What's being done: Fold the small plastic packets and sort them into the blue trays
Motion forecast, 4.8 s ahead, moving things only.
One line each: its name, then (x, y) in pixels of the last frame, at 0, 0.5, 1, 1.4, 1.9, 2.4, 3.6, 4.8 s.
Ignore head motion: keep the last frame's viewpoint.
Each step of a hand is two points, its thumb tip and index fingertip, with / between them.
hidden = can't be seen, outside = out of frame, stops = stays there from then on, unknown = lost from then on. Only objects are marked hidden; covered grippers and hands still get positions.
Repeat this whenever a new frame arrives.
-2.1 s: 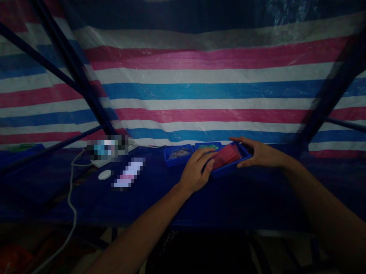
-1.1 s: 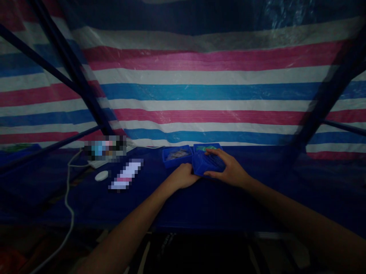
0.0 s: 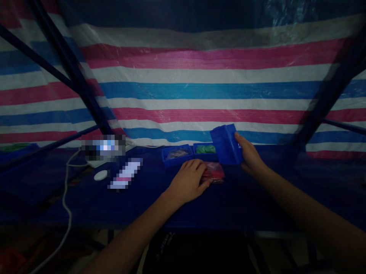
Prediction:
blue plastic tray: (226, 145) (239, 142) (245, 152) (243, 157) (235, 151) (246, 151) hidden hidden
blue plastic tray: (205, 152) (205, 152) (205, 152) (205, 152) (205, 152) (205, 152) (209, 147) (229, 161)
stack of red plastic packets: (212, 172) (217, 174) (214, 174) (216, 175) (202, 177) (182, 178) (171, 176) (171, 176)
bunch of green plastic packets: (205, 149) (205, 149) (205, 149) (205, 149) (205, 149) (205, 149) (210, 143) (219, 167)
left hand: (212, 181)/(211, 169) (223, 184)/(224, 167) (217, 183)/(222, 167) (224, 186)/(223, 170) (218, 185)/(216, 176) (199, 176)/(195, 171) (204, 160)/(196, 135) (208, 178)/(217, 169)
right hand: (238, 135)/(230, 135) (243, 134)/(235, 137) (249, 146)/(254, 149) (235, 150)/(236, 147) (233, 155)/(227, 152) (226, 154)/(222, 145) (224, 155)/(220, 150) (230, 161)/(227, 133)

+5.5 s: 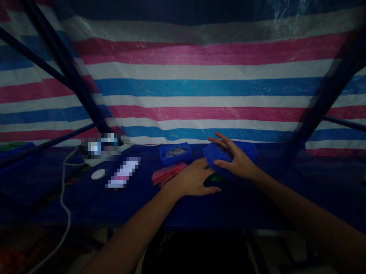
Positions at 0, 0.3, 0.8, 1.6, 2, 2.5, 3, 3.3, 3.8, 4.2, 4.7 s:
blue plastic tray: (216, 156) (232, 150) (232, 145) (208, 148) stops
bunch of clear plastic packets: (176, 152) (176, 152) (176, 152) (176, 152) hidden hidden hidden hidden (183, 150) (179, 147) (199, 155)
left hand: (220, 190)/(223, 169) (223, 194)/(228, 171) (227, 169)/(224, 152) (198, 154)/(202, 151) (196, 155)/(198, 145) (193, 154)/(197, 151) (185, 151)/(178, 150) (187, 155)/(179, 152) (180, 154)/(179, 149) (177, 152)/(178, 146) (197, 157)/(199, 153)
right hand: (215, 164)/(218, 133) (228, 146)/(237, 119) (245, 137)/(250, 118) unknown

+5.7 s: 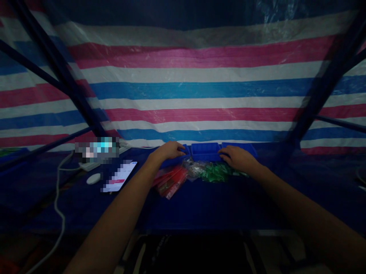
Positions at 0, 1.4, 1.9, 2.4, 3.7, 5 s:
small clear plastic packet: hidden hidden hidden hidden (199, 150) (203, 164)

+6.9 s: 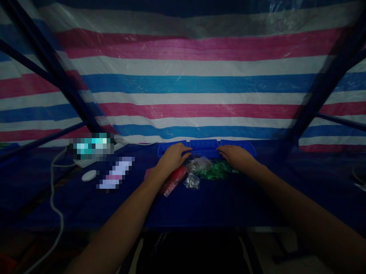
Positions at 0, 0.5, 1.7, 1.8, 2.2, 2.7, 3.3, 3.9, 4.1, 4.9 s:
left hand: (191, 154)/(194, 150) (189, 154)/(193, 151) (191, 152)/(193, 150) (194, 154)/(196, 153) (198, 159)/(204, 156) (201, 155)/(203, 155) (203, 159)/(204, 156) (202, 156)/(202, 152) (199, 155)/(204, 151) (200, 163)/(201, 152)
right hand: (221, 154)/(217, 151) (220, 155)/(216, 152) (208, 172)/(203, 159) (206, 180)/(199, 165) (206, 163)/(201, 162) (206, 154)/(203, 150) (205, 155)/(204, 152) (206, 154)/(207, 152) (206, 156)/(205, 153) (204, 162)/(202, 154)

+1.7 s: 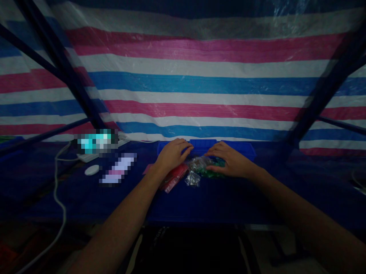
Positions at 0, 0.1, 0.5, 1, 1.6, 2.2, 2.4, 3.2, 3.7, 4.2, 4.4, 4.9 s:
small clear plastic packet: (202, 161) (202, 160) (202, 159) (204, 155) (203, 155) (205, 154) (204, 153) (202, 158) (205, 157) (192, 150) stops
left hand: (193, 149)/(194, 148) (195, 152)/(198, 151) (199, 156)/(205, 154) (203, 153)/(204, 153) (204, 156)/(206, 154) (203, 154)/(204, 150) (200, 152)/(205, 149) (202, 160)/(202, 150) (203, 155)/(207, 150) (201, 154)/(197, 148) (197, 150)/(195, 140) (196, 151)/(196, 139)
right hand: (209, 170)/(204, 157) (206, 177)/(200, 162) (207, 161)/(203, 160) (208, 152)/(205, 148) (207, 153)/(205, 150) (208, 152)/(208, 150) (208, 154)/(207, 151) (205, 160)/(203, 151) (209, 157)/(206, 156) (207, 156)/(202, 151) (208, 155)/(203, 144) (199, 181)/(192, 168)

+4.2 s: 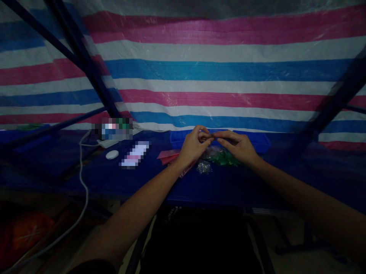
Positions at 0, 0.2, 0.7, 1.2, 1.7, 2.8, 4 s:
small clear plastic packet: (205, 136) (203, 135) (203, 136) (208, 138) (213, 140) (214, 140) (210, 139)
left hand: (214, 139)/(211, 134) (211, 136)/(209, 125) (209, 136)/(210, 124) (212, 139)/(214, 131) (214, 142)/(217, 138) (213, 138)/(216, 135) (211, 138)/(213, 135)
right hand: (221, 141)/(216, 136) (221, 140)/(217, 129) (212, 166)/(205, 153) (215, 147)/(210, 146) (218, 141)/(216, 137) (218, 139)/(216, 138) (217, 145)/(216, 144)

